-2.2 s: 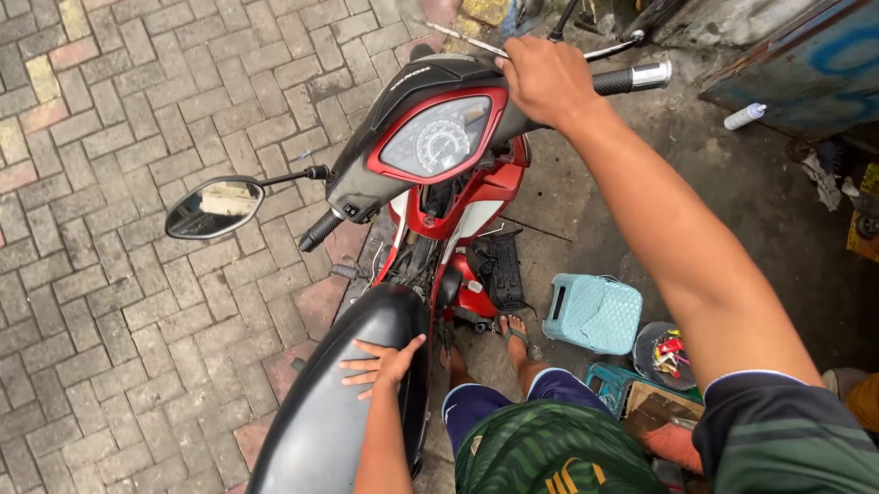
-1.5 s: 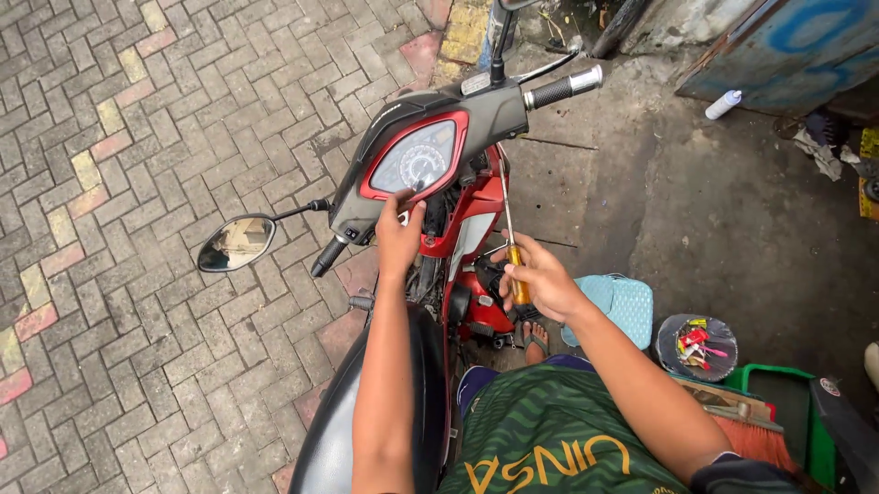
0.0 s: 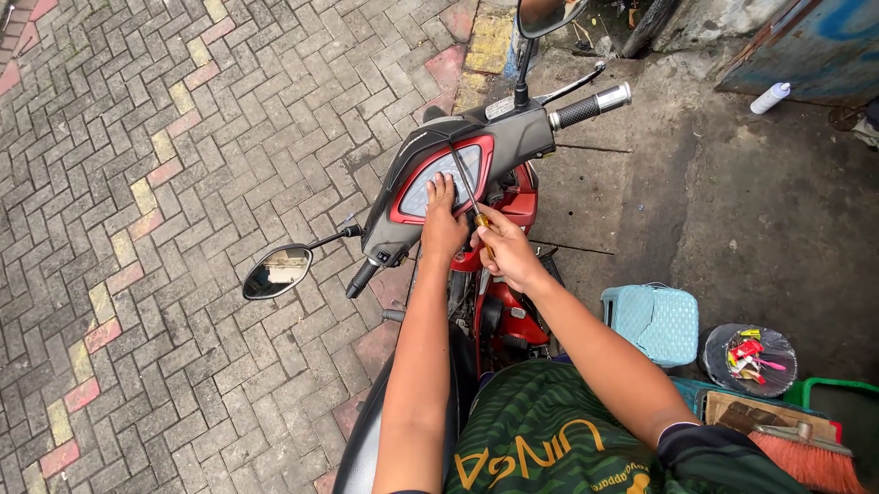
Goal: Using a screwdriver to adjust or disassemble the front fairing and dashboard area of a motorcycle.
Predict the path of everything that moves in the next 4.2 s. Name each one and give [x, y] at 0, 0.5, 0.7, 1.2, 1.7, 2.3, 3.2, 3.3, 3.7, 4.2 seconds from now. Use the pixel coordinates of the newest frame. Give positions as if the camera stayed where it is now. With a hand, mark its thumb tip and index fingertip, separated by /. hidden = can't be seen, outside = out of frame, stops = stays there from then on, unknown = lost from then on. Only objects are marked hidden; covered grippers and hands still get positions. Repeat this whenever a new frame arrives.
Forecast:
yellow-handled screwdriver: [475, 204] [475, 204] [475, 204] [477, 203] [479, 200] [469, 182] [513, 204] [510, 201] [497, 188] [496, 188]
right hand: [482, 230]/[477, 206] [483, 231]/[478, 207] [482, 231]/[478, 208] [479, 223]/[479, 200] [488, 204]/[471, 188] [479, 227]/[475, 193] [520, 195]/[510, 208] [519, 196]/[512, 206] [511, 191]/[504, 190] [508, 194]/[493, 191]

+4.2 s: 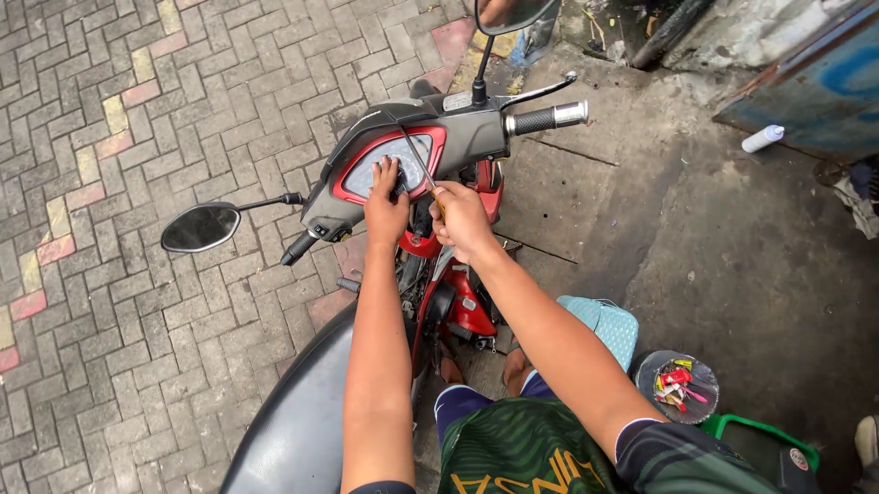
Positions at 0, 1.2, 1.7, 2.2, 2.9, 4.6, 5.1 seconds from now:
yellow-handled screwdriver: [430, 181] [440, 218] hidden hidden hidden hidden hidden
left hand: [404, 196]/[395, 158] [407, 196]/[406, 188] [407, 207]/[406, 204] [403, 196]/[407, 190] [404, 197]/[406, 182] [420, 209]/[419, 198] unknown
right hand: [440, 190]/[429, 184] [443, 201]/[426, 211] [428, 206]/[436, 214] unknown

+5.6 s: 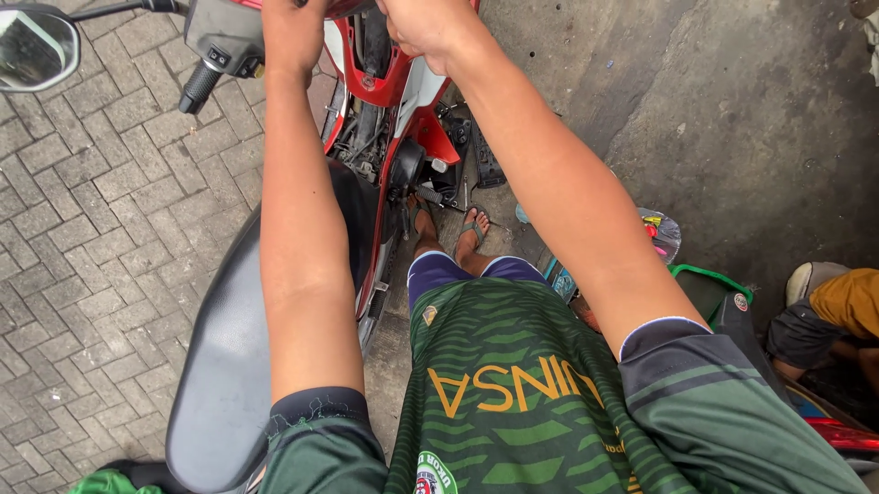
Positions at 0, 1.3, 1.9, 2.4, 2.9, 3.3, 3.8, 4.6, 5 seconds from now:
yellow-handled screwdriver: hidden outside [333, 5] [331, 5] [329, 9] [329, 11] [323, 5] [324, 9] [336, 14]
left hand: outside [316, 20]/outside [314, 19]/outside [317, 14]/outside outside outside outside outside outside
right hand: outside [328, 22]/[324, 20] [343, 28]/[331, 37] [343, 26]/[326, 35] [342, 34]/[328, 42] [345, 38]/[328, 43] [336, 26]/[331, 39] [344, 23]/[327, 40] [344, 37]/[337, 47]

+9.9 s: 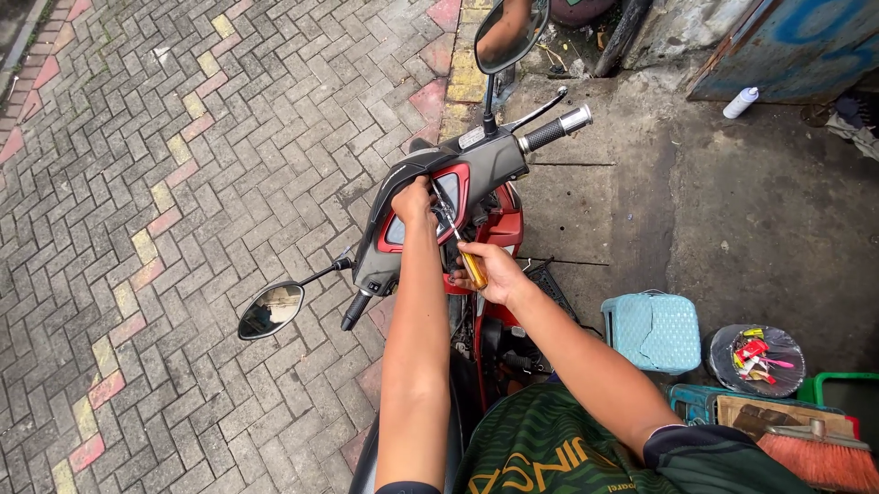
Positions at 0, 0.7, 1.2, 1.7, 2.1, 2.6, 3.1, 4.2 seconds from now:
yellow-handled screwdriver: [457, 235] [457, 236] [480, 234] [490, 177] [453, 130] [461, 241] [467, 279] [492, 256]
left hand: [426, 177]/[425, 181] [432, 176]/[423, 182] [427, 178]/[423, 184] [426, 178]/[425, 184] [431, 201]/[429, 201] [476, 283]/[477, 284] [471, 315]/[471, 314] [494, 299]/[494, 292]
right hand: [462, 243]/[457, 252] [464, 243]/[461, 248] [487, 251]/[489, 249] [501, 204]/[504, 192] [471, 157]/[476, 146] [470, 260]/[474, 252] [471, 304]/[493, 312] [497, 288]/[498, 291]

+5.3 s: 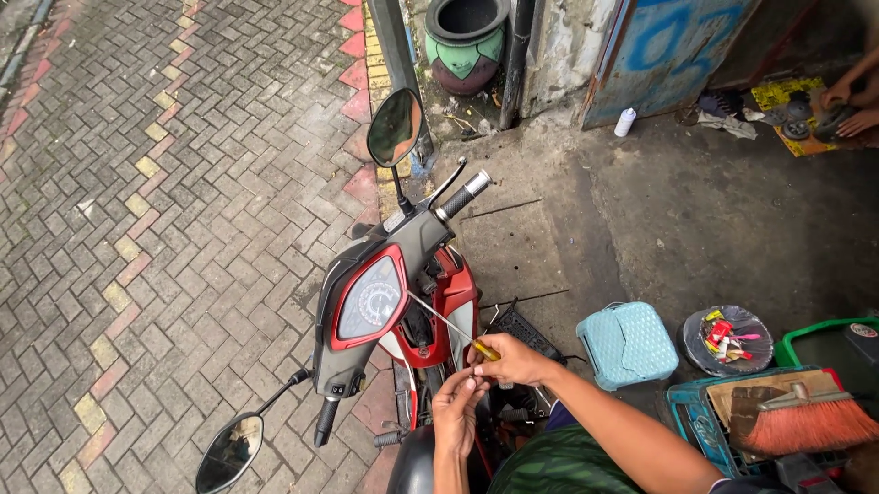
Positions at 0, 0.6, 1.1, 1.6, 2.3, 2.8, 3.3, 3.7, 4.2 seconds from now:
yellow-handled screwdriver: [460, 332] [459, 324] [417, 344] [393, 348] [390, 350] [391, 350] [386, 353] stops
left hand: [475, 382]/[474, 369] [452, 381]/[456, 372] [348, 353]/[350, 347] [328, 326]/[301, 320] [329, 323]/[311, 322] stops
right hand: [471, 370]/[470, 364] [468, 354]/[464, 352] [429, 362]/[423, 363] [405, 364]/[401, 367] [402, 366]/[400, 369] [405, 366]/[401, 368] [392, 363]/[386, 362] [389, 354]/[375, 353] [391, 354]/[382, 345]

